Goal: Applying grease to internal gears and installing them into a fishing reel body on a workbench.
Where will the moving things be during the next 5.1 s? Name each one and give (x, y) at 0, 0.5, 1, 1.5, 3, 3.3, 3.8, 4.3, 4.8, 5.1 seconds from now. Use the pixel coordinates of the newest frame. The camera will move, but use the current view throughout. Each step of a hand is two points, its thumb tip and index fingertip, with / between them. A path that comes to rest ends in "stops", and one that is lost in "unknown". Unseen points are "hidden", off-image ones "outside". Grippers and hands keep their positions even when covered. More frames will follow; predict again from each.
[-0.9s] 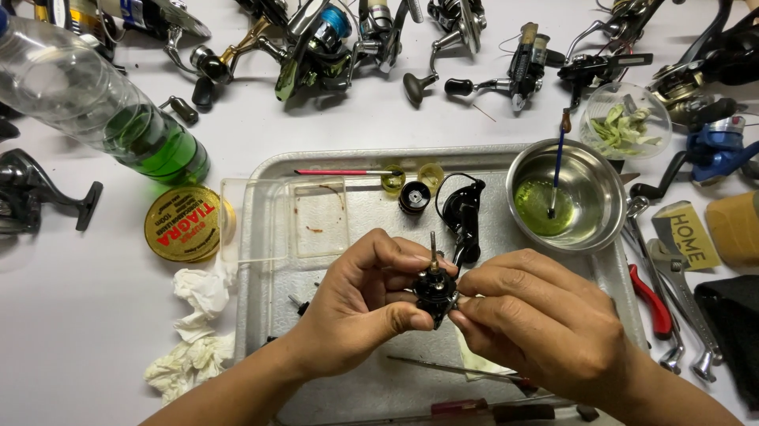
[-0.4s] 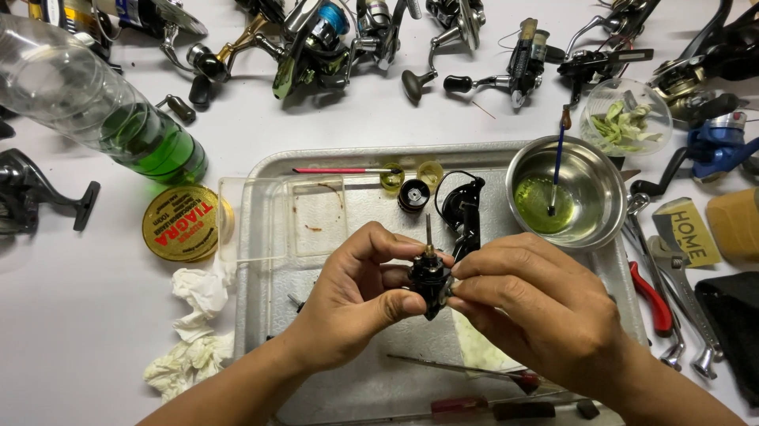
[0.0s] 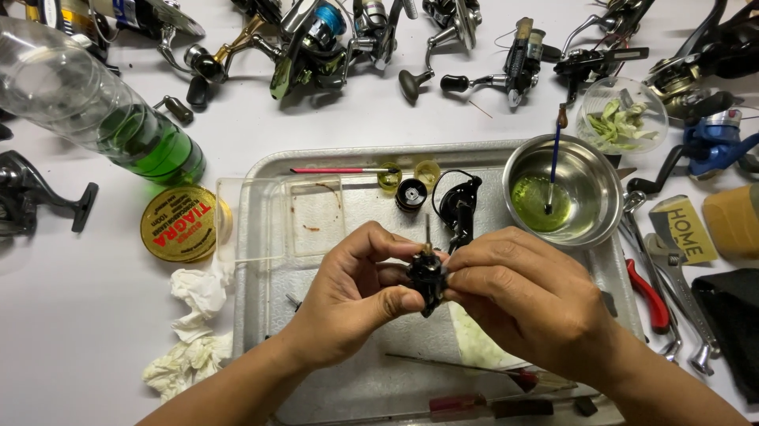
black fishing reel body: (426, 277) (423, 271) (414, 262) (415, 286) (401, 266) stops
left hand: (419, 300)/(412, 261) (412, 287)/(413, 254) (392, 253)/(407, 234) (401, 255)/(419, 257) (402, 276)/(398, 260) (401, 280)/(396, 260) stops
right hand: (450, 294)/(455, 285) (436, 286)/(446, 277) (464, 257)/(470, 242) (451, 269)/(455, 255) (431, 276)/(441, 274) (431, 273)/(437, 272) (427, 276)/(437, 274) (427, 278)/(438, 275) (432, 274)/(438, 275) (433, 274)/(439, 277)

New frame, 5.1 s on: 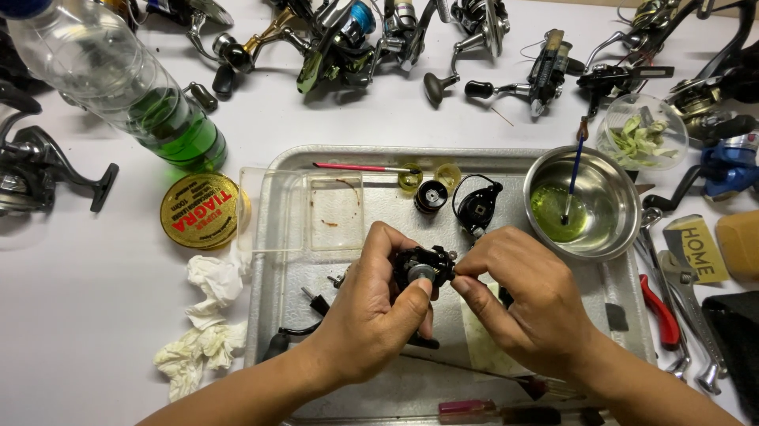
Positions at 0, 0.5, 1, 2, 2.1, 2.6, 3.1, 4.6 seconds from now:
black fishing reel body: (423, 270) (422, 270) (422, 268) (421, 267) (421, 267) (422, 269) (423, 271) (419, 236)
left hand: (428, 285)/(418, 264) (428, 282)/(417, 266) (428, 280)/(415, 267) (424, 280)/(413, 267) (425, 280)/(414, 267) (424, 283)/(416, 265) (426, 283)/(415, 267) (395, 242)/(388, 226)
right hand: (459, 278)/(461, 282) (457, 279)/(461, 281) (451, 281)/(461, 271) (460, 276)/(462, 273) (452, 281)/(461, 269) (451, 283)/(462, 272) (459, 279)/(462, 278) (481, 262)/(477, 220)

